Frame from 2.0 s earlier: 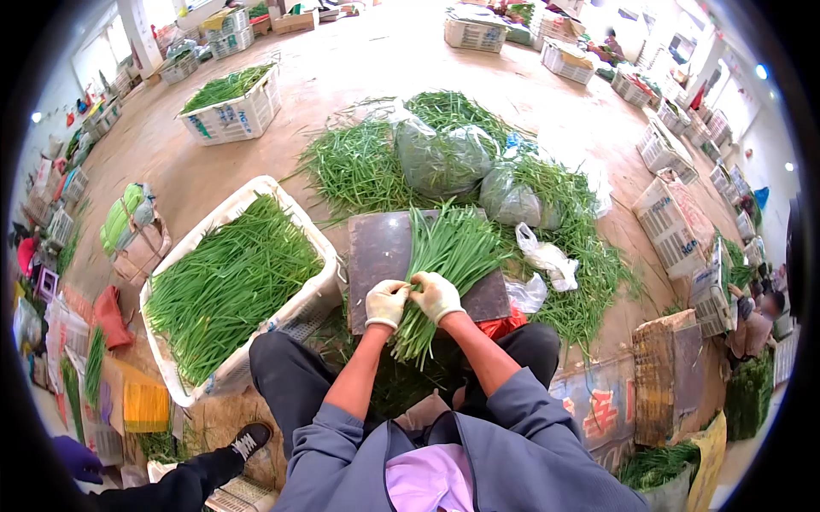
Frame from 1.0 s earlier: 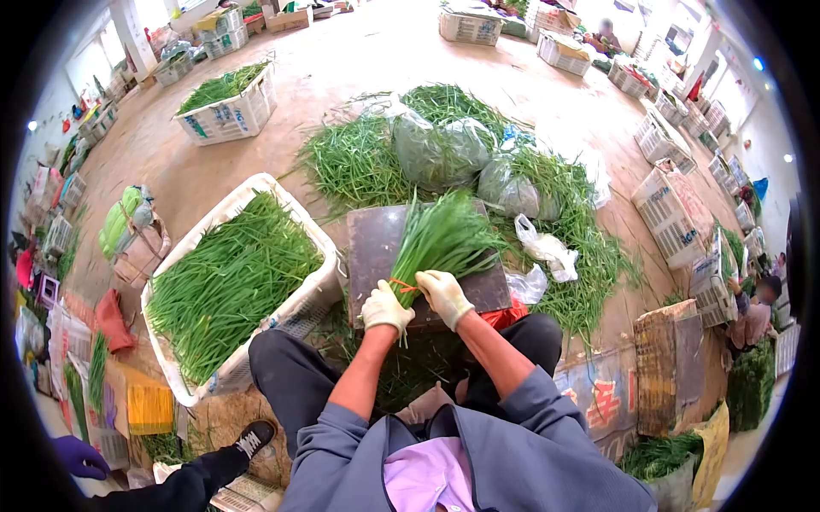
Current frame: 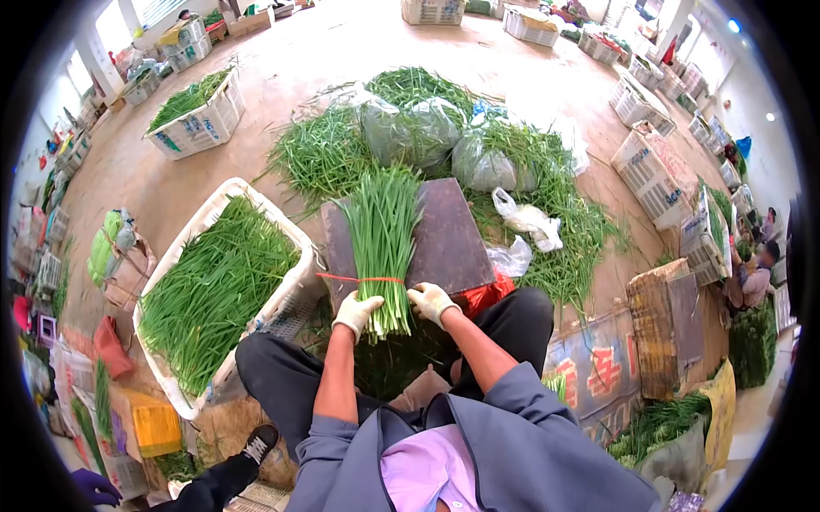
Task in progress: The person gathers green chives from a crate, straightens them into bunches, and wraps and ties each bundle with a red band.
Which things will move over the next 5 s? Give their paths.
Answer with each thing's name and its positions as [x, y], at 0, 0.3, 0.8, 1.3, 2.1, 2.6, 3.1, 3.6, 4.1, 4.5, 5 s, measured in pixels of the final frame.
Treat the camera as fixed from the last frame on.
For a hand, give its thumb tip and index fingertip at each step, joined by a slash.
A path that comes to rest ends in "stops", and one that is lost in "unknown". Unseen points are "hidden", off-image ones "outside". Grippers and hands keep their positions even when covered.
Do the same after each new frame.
bunch of green chives with red band: [382, 246] [382, 246] [380, 250] [380, 250] [381, 240] [365, 181] [416, 272] [420, 254] [412, 241] [398, 234] [379, 252]
left hand: [381, 298]/[379, 291] [378, 297]/[377, 293] [380, 296]/[379, 292] [383, 293]/[375, 292] [380, 312]/[380, 295] [383, 284]/[361, 228] [358, 238]/[376, 237] [360, 240]/[381, 238] [383, 280]/[362, 229] [346, 244]/[366, 237] [391, 295]/[361, 271]
right hand: [408, 290]/[410, 285] [411, 317]/[412, 319] [369, 351]/[367, 350] [419, 313]/[423, 313] [393, 286]/[401, 280] [386, 267]/[385, 234] [370, 259]/[371, 229] [364, 254]/[364, 229] [356, 256]/[358, 235] [363, 259]/[363, 241] [395, 254]/[367, 272]

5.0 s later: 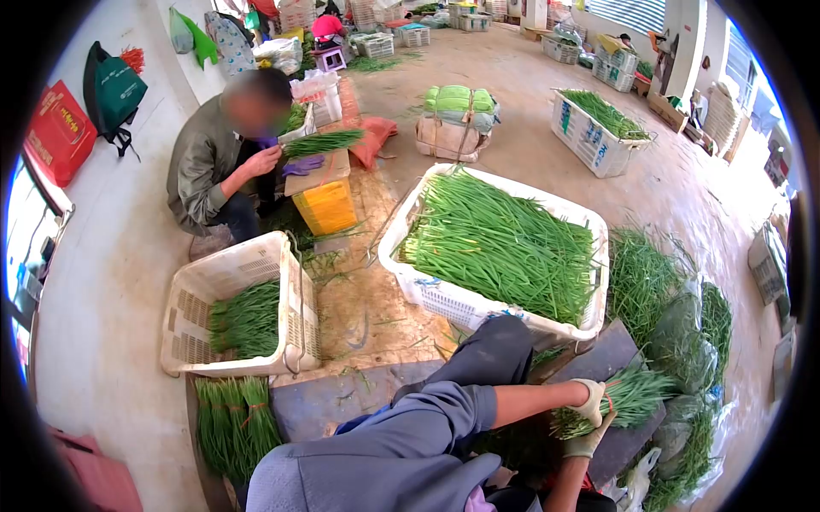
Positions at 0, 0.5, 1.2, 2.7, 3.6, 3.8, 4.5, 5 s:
bunch of green chives with red band: [618, 398] [612, 395] [625, 392] [669, 396] [623, 404] [628, 407] [630, 422] [622, 418]
left hand: [594, 426]/[597, 390] [574, 432]/[591, 382] [577, 430]/[603, 375] [600, 412]/[624, 380] [587, 386]/[581, 368] [576, 417]/[584, 379] [586, 397]/[604, 386] [571, 356]/[574, 352]
right hand: [617, 410]/[593, 393] [609, 407]/[591, 388] [614, 407]/[599, 387] [605, 406]/[606, 393] [595, 414]/[596, 416] stops

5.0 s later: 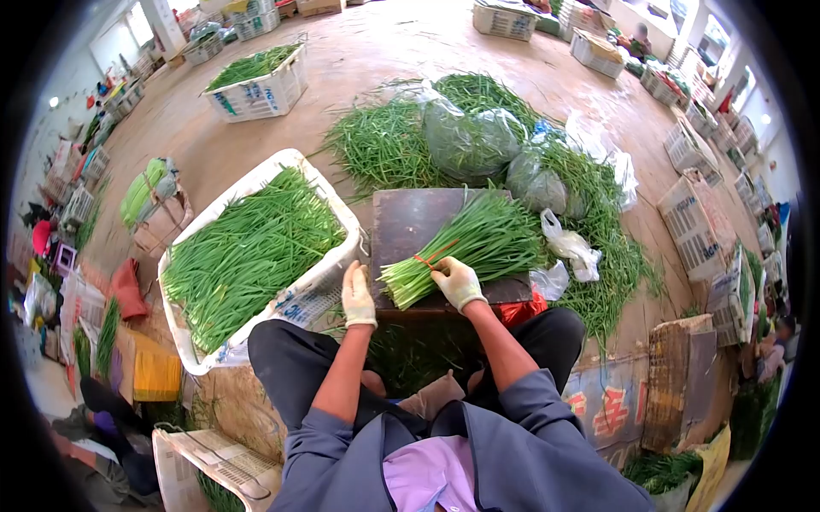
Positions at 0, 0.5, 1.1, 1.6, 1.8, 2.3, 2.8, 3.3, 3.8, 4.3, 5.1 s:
bunch of green chives with red band: [461, 248] [461, 248] [457, 252] [457, 252] [463, 251] [455, 253] [457, 251] [451, 250] [454, 260] [453, 260] [444, 275]
left hand: [356, 270]/[358, 262] [384, 271]/[380, 261] [358, 279]/[367, 286] [375, 301]/[379, 307] [389, 338]/[392, 339] [348, 264]/[358, 261] [373, 243]/[382, 241] [367, 261]/[377, 259] [381, 304]/[381, 283] [387, 297]/[389, 292] [392, 296]/[393, 293]
right hand: [433, 272]/[439, 269] [401, 291]/[408, 284] [408, 304]/[408, 298] [405, 321]/[411, 328] [419, 283]/[412, 295] [420, 347]/[417, 329] [429, 305]/[431, 301] [393, 264]/[393, 259] [398, 310]/[396, 286] [401, 314]/[401, 288] [412, 313]/[404, 286]

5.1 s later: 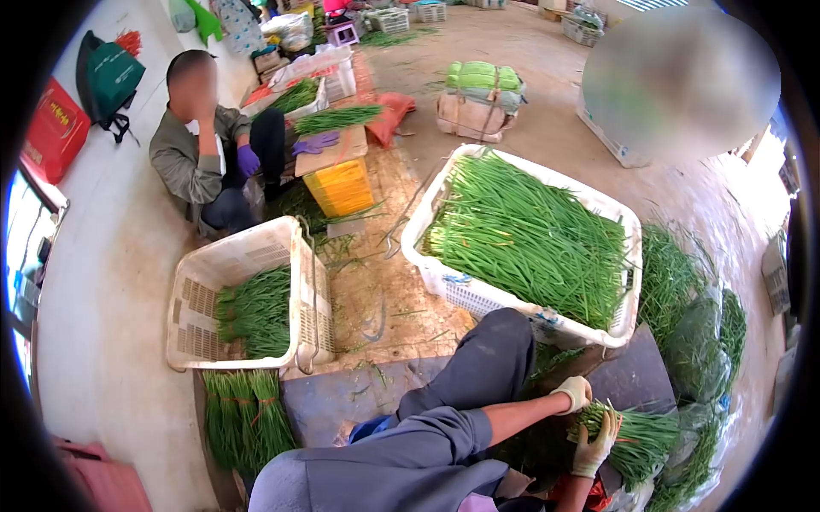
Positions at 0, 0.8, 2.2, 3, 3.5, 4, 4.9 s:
bunch of green chives with red band: [625, 435] [630, 438] [640, 444] [644, 453] [643, 451] [642, 454] [652, 436]
left hand: [586, 402]/[589, 401] [593, 414]/[593, 411] [609, 408]/[609, 400] [625, 424]/[630, 399] [586, 450]/[622, 404] [588, 441]/[610, 414] [606, 417]/[628, 398]
right hand: [585, 430]/[608, 413] [608, 463]/[605, 463] [597, 434]/[591, 432] [602, 440]/[591, 437] [604, 456]/[605, 456] [617, 451]/[617, 452] [612, 442]/[611, 442]

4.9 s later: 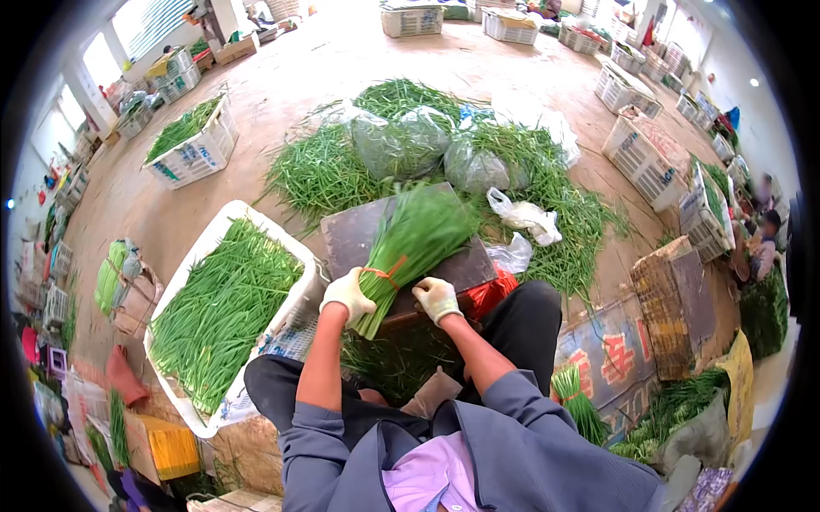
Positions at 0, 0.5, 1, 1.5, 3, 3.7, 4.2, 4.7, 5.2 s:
bunch of green chives with red band: [405, 253] [413, 259] [407, 268] [410, 268] [393, 270] [388, 281] [393, 280] [409, 231] [324, 252]
left hand: [369, 304]/[362, 272] [394, 328]/[363, 296] [353, 300]/[324, 286] [340, 295]/[341, 289] [391, 309]/[362, 284] [383, 297]/[370, 290] [384, 318]/[358, 286] [377, 296]/[357, 280] [339, 304]/[358, 284]
right hand: [415, 286]/[418, 286] [374, 296]/[382, 293] [400, 303]/[419, 293] [407, 324]/[412, 326] [387, 299]/[388, 301] [369, 258]/[380, 270] [374, 285]/[386, 293] [382, 281]/[383, 290] [384, 298]/[378, 285]

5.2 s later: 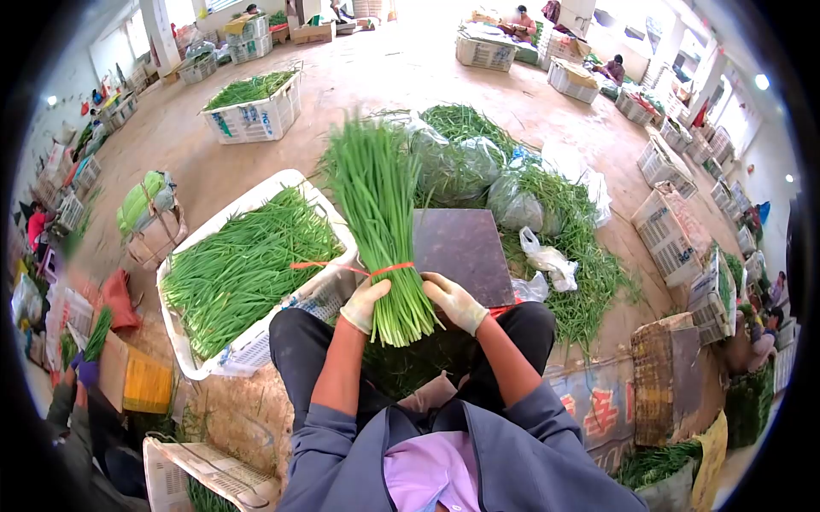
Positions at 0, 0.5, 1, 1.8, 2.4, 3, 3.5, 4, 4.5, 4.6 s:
bunch of green chives with red band: [383, 233] [365, 237] [365, 234] [373, 238] [397, 236] [398, 237] [403, 240] stops
left hand: [385, 280]/[403, 270] [376, 287]/[388, 271] [374, 293]/[389, 276] [371, 291]/[394, 278] [400, 301]/[412, 285] [391, 308]/[414, 289] [392, 308]/[415, 291] stops
right hand: [424, 287]/[419, 277] [440, 331]/[438, 323] [406, 311]/[408, 310] [451, 269]/[447, 269] [405, 267]/[413, 257] [436, 241]/[436, 240] [438, 247]/[435, 247] stops

